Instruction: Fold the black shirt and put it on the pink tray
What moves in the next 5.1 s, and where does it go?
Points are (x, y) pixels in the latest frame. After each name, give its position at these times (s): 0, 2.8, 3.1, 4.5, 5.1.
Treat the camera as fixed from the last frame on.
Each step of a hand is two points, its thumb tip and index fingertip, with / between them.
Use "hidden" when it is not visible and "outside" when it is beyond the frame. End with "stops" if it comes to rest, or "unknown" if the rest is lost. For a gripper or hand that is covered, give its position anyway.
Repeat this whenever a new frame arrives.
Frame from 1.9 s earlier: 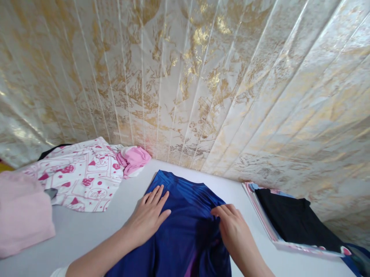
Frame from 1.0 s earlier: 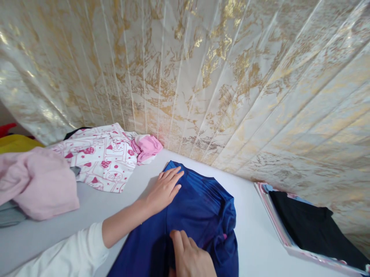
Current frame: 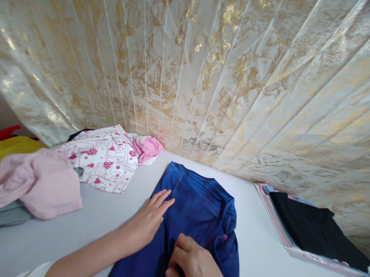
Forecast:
blue and magenta shirt: (184, 229) (184, 233) (185, 236) (194, 226) (188, 227)
right hand: (173, 271)/(169, 270) (177, 275)/(165, 235) (214, 216)/(206, 208) (240, 192)/(243, 195) (228, 181)/(226, 181)

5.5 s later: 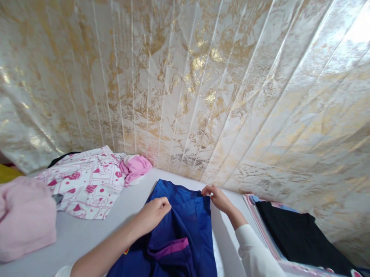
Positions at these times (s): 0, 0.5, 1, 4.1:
blue and magenta shirt: (171, 250) (170, 254) (170, 270) outside
left hand: (172, 204)/(168, 213) (166, 198)/(169, 197) outside outside
right hand: (214, 201)/(202, 195) (205, 194)/(204, 196) (201, 196)/(203, 191) outside

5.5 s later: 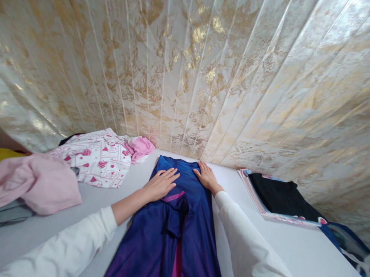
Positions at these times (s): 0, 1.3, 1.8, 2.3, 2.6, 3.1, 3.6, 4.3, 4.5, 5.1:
blue and magenta shirt: (173, 223) (175, 230) (175, 224) (175, 214) (176, 212) (175, 210) (175, 213) (176, 216) (176, 218) (175, 209)
left hand: (175, 185)/(181, 176) outside (176, 251)/(186, 258) (161, 186)/(169, 186) (162, 184)/(166, 192) (173, 186)/(178, 187) (179, 204)/(180, 201) (157, 193)/(163, 185) (156, 183)/(156, 173) (167, 161)/(165, 158)
right hand: (195, 170)/(199, 163) (195, 220)/(197, 199) (199, 205)/(195, 190) (187, 200)/(182, 181) (184, 206)/(180, 192) (182, 201)/(178, 187) (191, 211)/(185, 189) (210, 210)/(198, 212) (208, 202)/(202, 194) (205, 165)/(207, 164)

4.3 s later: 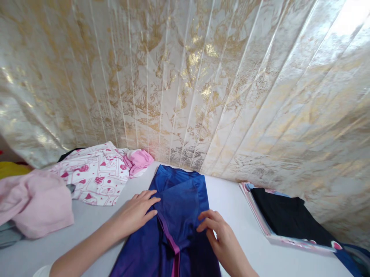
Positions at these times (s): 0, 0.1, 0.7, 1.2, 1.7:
blue and magenta shirt: (172, 239) (173, 240) (173, 228) (175, 222) (174, 232)
left hand: (154, 211)/(161, 201) (153, 200)/(154, 189) (166, 175)/(164, 171) (169, 177)/(170, 166) (182, 251)/(182, 256)
right hand: (209, 233)/(196, 234) (207, 222)/(201, 212) (205, 178)/(207, 177) (204, 180)/(205, 176) (196, 267)/(188, 241)

